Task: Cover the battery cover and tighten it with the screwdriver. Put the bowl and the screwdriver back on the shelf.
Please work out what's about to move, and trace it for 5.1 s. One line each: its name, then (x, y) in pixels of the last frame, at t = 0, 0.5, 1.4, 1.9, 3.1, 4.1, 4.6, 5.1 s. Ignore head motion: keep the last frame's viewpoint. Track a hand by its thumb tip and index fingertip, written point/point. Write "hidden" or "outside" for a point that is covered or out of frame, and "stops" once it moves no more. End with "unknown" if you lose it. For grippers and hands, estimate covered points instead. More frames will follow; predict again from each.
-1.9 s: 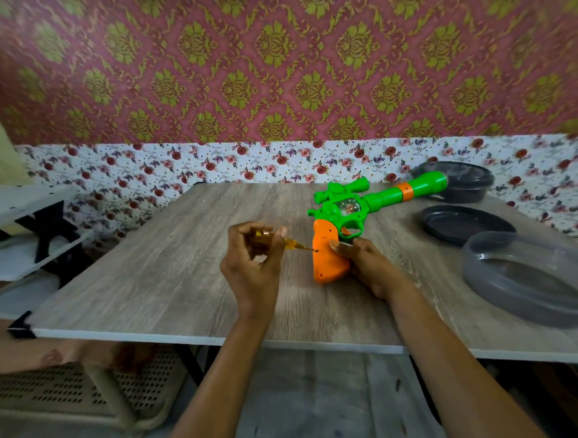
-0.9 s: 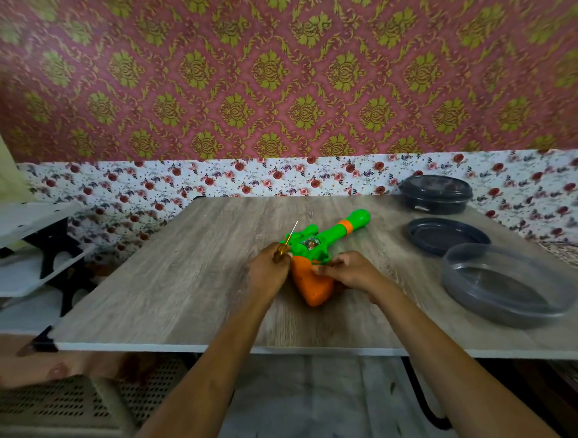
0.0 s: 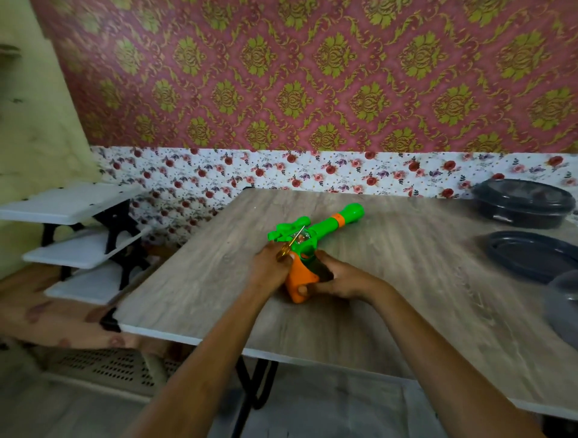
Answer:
green and orange toy gun: (307, 240) (239, 232) (250, 222) stops
yellow-handled screwdriver: (289, 247) (218, 240) (444, 238) (526, 261) (476, 251) (532, 263) (517, 263) (481, 249)
translucent grey plastic bowl: (565, 307) (565, 307) (565, 307) (534, 306) (544, 325) (523, 332) (512, 329) (490, 312)
dark grey round lid: (535, 253) (535, 253) (535, 253) (545, 253) (555, 283) outside outside (551, 277)
left hand: (288, 254)/(287, 242) (218, 245)/(217, 238) (457, 248)/(441, 264) (525, 266)/(523, 251) (500, 260)/(514, 266) (568, 270)/(550, 284) (557, 272)/(531, 276) (537, 261)/(499, 259)
right hand: (301, 288)/(315, 247) (232, 275)/(247, 239) (539, 285)/(545, 259) outside outside outside outside outside

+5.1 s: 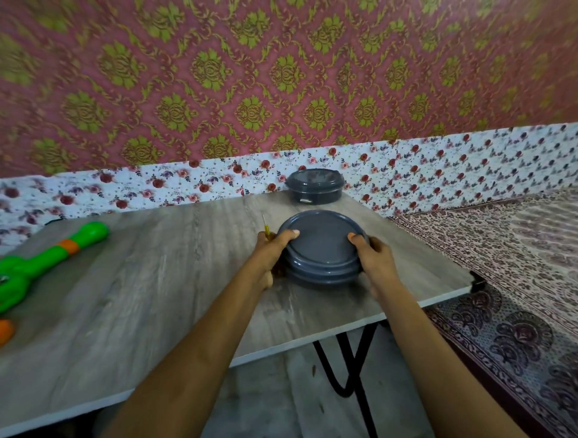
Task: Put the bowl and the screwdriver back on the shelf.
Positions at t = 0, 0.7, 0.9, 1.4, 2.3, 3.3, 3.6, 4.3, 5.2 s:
yellow-handled screwdriver: (267, 231) (185, 215) (180, 210) (178, 176) (214, 185) outside outside outside outside
translucent grey plastic bowl: (322, 275) (231, 239) (225, 232) (224, 197) (254, 203) (79, 214) outside outside outside
dark grey round lid: (322, 239) (228, 211) (222, 203) (224, 166) (253, 179) (76, 175) outside outside outside
dark grey lidded container: (314, 185) (314, 185) (314, 185) (314, 185) (317, 183) (197, 182) (116, 191) outside outside
left hand: (299, 231)/(284, 236) (210, 209)/(207, 218) (204, 201)/(201, 211) (206, 166)/(201, 182) (235, 183)/(228, 189) (41, 178)/(40, 197) outside outside outside
right hand: (350, 233)/(350, 237) (269, 209)/(270, 212) (266, 198)/(271, 203) (288, 177)/(296, 182) (316, 180)/(323, 200) (205, 170)/(214, 184) (119, 172)/(134, 187) outside outside

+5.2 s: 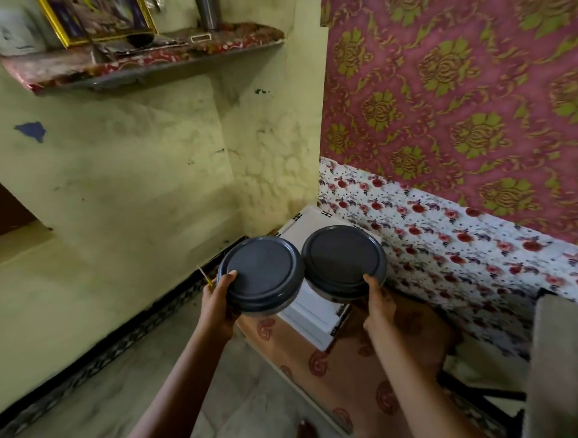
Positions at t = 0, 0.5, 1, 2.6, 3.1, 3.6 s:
yellow-handled screwdriver: (210, 283) (225, 243) (222, 243) (264, 276) (262, 276) (259, 275)
translucent grey plastic bowl: (263, 310) (268, 268) (261, 272) (279, 305) hidden hidden
dark grey round lid: (260, 269) (268, 237) (265, 241) (285, 296) (288, 291) (291, 286)
dark grey lidded container: (344, 262) (334, 247) (329, 243) (336, 246) stops
left hand: (237, 272)/(234, 273) (250, 238)/(249, 240) (245, 237)/(240, 244) (268, 280)/(272, 280) unknown
right hand: (361, 272)/(372, 285) (355, 250)/(357, 263) (351, 251)/(348, 265) (303, 298)/(306, 299) unknown

